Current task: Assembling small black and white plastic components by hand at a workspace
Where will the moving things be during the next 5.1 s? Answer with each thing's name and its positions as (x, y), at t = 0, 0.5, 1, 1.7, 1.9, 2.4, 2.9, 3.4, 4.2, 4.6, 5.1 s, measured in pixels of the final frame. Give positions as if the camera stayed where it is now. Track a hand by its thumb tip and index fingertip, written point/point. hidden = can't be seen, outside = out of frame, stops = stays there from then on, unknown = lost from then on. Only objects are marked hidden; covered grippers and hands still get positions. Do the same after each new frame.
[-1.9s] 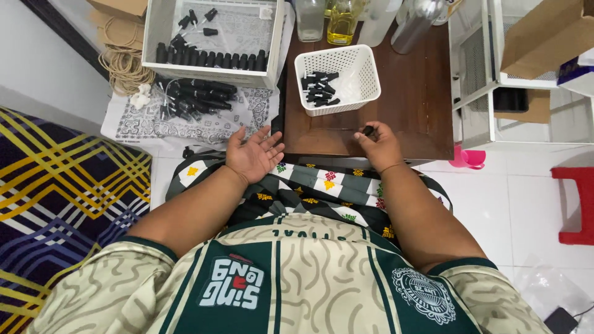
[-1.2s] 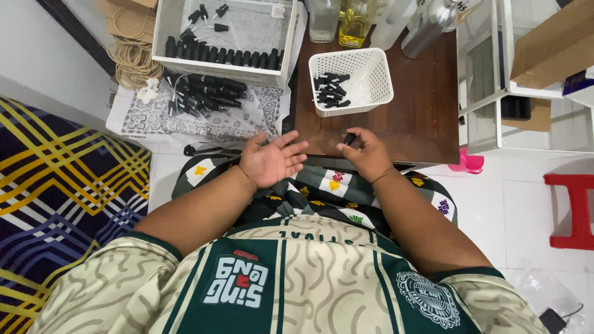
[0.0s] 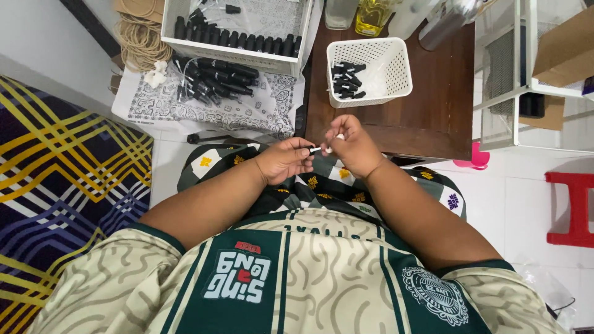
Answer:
small white tissue wad: (336, 140) (323, 136) (312, 146) (316, 145) (318, 147) (310, 150) (311, 148) (314, 151) stops
left hand: (309, 152)/(314, 146) (308, 150)/(311, 146) (306, 148)/(306, 145) (308, 148)/(307, 146) (308, 148)/(308, 147) (303, 140)/(307, 154) (303, 140)/(302, 146) (306, 145)/(305, 148) (304, 141)/(308, 151) (299, 137)/(311, 140) (308, 158)/(304, 151)
right hand: (327, 139)/(333, 124) (323, 140)/(327, 123) (314, 148)/(312, 136) (309, 152)/(310, 142) (309, 150)/(308, 141) (309, 151)/(310, 147) (310, 155)/(302, 143) (309, 156)/(314, 150) stops

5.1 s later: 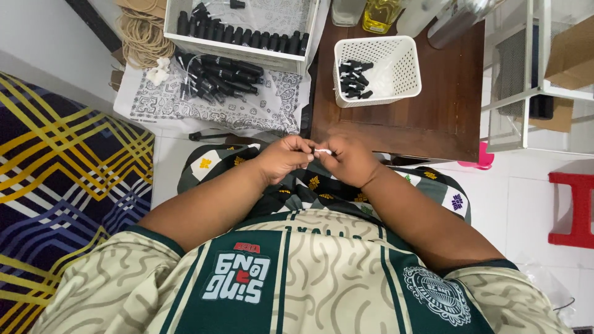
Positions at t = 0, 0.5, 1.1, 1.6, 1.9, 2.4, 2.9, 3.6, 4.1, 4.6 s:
small black spray pump: (310, 150) (309, 148) (309, 150) (311, 150) (307, 150) (301, 137) (294, 135) hidden hidden hidden
small white tissue wad: (323, 151) (325, 150) (325, 151) (324, 151) (323, 151) (357, 125) (393, 122) (400, 115) (386, 116) (363, 130)
left hand: (313, 159)/(309, 151) (313, 157)/(314, 145) (312, 156)/(313, 144) (312, 153)/(314, 146) (306, 140)/(313, 141) (297, 135)/(301, 130) (294, 130)/(298, 126) (346, 83)/(343, 83) (342, 75)/(341, 81) (259, 74)/(257, 77)
right hand: (316, 154)/(318, 153) (318, 150)/(318, 147) (318, 151)/(317, 149) (318, 153)/(319, 147) (317, 151)/(320, 149) (351, 127)/(349, 122) (397, 115)/(392, 122) (402, 109)/(398, 115) (387, 107)/(381, 109) (365, 129)/(360, 120)

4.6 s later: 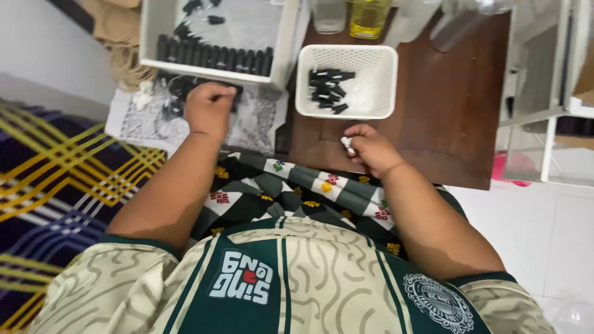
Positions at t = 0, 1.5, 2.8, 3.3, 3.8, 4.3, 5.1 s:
small white tissue wad: (348, 145) (354, 140) (384, 137) (301, 187) (296, 198) (305, 210) (297, 215)
slim black bottle: hidden hidden (202, 88) (310, 151) (312, 170) (307, 191) (298, 200)
left hand: (232, 90)/(229, 93) (208, 109)/(206, 110) (211, 101)/(210, 96) (296, 166)/(302, 141) (299, 178)/(311, 163) (287, 201)/(307, 175) (284, 205)/(294, 164)
right hand: (349, 144)/(346, 134) (353, 138)/(357, 135) (384, 138)/(387, 135) (302, 193)/(302, 183) (295, 211)/(302, 206) (311, 216)/(314, 210) (302, 222)/(303, 212)

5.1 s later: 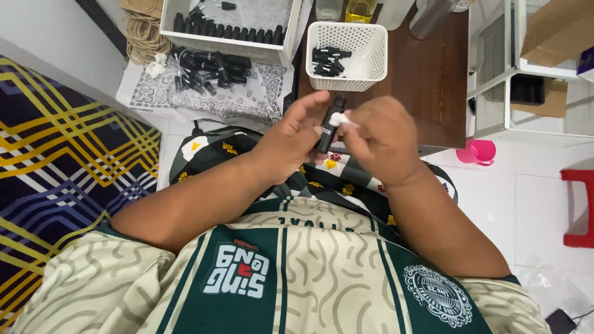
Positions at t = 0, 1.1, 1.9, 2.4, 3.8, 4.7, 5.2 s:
small white tissue wad: (340, 120) (331, 127) (324, 126) (314, 134) (316, 123) (327, 100) (319, 114)
slim black bottle: (330, 125) (329, 117) (325, 112) (329, 115) (330, 99) (323, 111) (325, 103)
left hand: (319, 128)/(326, 95) (322, 125)/(326, 103) (318, 113)/(325, 102) (314, 113)/(321, 104) (319, 107)/(324, 92) (317, 115)/(320, 103) (317, 104)/(323, 93)
right hand: (344, 125)/(344, 117) (332, 136)/(333, 130) (329, 133)/(337, 136) (321, 141)/(318, 138) (321, 130)/(321, 125) (333, 105)/(333, 97) (324, 121)/(322, 116)

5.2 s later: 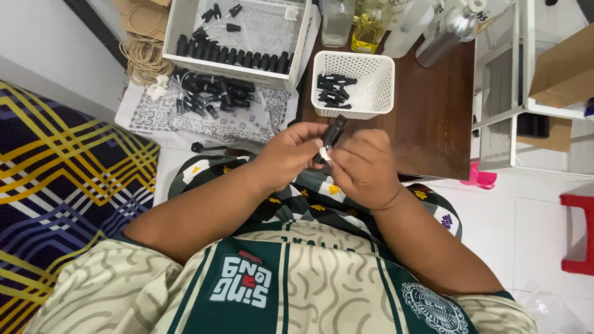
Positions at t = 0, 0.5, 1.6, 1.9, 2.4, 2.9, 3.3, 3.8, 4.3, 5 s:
small white tissue wad: (324, 153) (353, 133) (396, 131) (397, 133) (398, 132) (397, 130) (398, 130) (398, 131) (417, 114) (351, 158)
slim black bottle: (330, 138) (343, 148) (274, 56) (275, 59) (275, 62) (272, 64) hidden hidden hidden hidden
slim black bottle: hidden hidden hidden hidden hidden hidden hidden (226, 91) (224, 88) (339, 162)
left hand: (322, 140)/(329, 128) (339, 155)/(334, 130) (270, 66)/(267, 51) (277, 70)/(270, 59) (272, 67)/(270, 60) (276, 62)/(264, 45) (212, 79)/(214, 83) (229, 98)/(218, 93) (220, 97)/(224, 85) (336, 178)/(335, 139)
right hand: (330, 160)/(327, 155) (361, 138)/(358, 131) (399, 130)/(398, 132) (401, 132)/(402, 134) (402, 131)/(403, 134) (401, 129)/(401, 133) (402, 128)/(403, 131) (401, 130)/(402, 132) (419, 118)/(422, 116) (358, 159)/(356, 154)

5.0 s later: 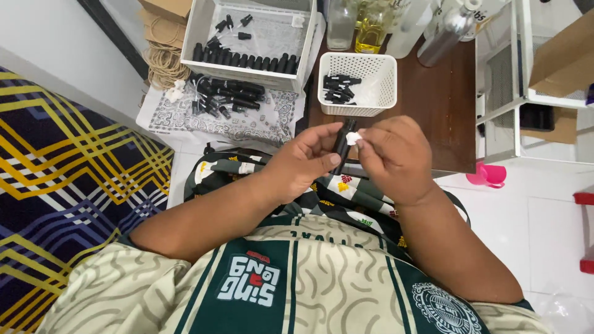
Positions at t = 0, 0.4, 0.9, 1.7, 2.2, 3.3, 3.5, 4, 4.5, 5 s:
small white tissue wad: (353, 138) (346, 145) (340, 154) (345, 141) (346, 143) (347, 137) (328, 159) (348, 132) (328, 157) (343, 143)
slim black bottle: (343, 146) (343, 140) (342, 141) (341, 144) (338, 149) (340, 143) (335, 135) (336, 148) (337, 136) (335, 144)
left hand: (340, 159)/(339, 125) (337, 151)/(338, 125) (329, 149)/(337, 127) (331, 152)/(334, 129) (332, 149)/(339, 127) (334, 155)/(334, 131) (323, 145)/(330, 127) (325, 148)/(336, 129) (326, 146)/(332, 125) (325, 152)/(333, 134)
right hand: (360, 139)/(357, 134) (355, 155)/(355, 147) (344, 161)/(344, 155) (353, 147)/(352, 139) (351, 150)/(349, 143) (353, 142)/(352, 136) (337, 159)/(333, 159) (354, 139)/(352, 131) (334, 163)/(333, 163) (349, 144)/(347, 136)

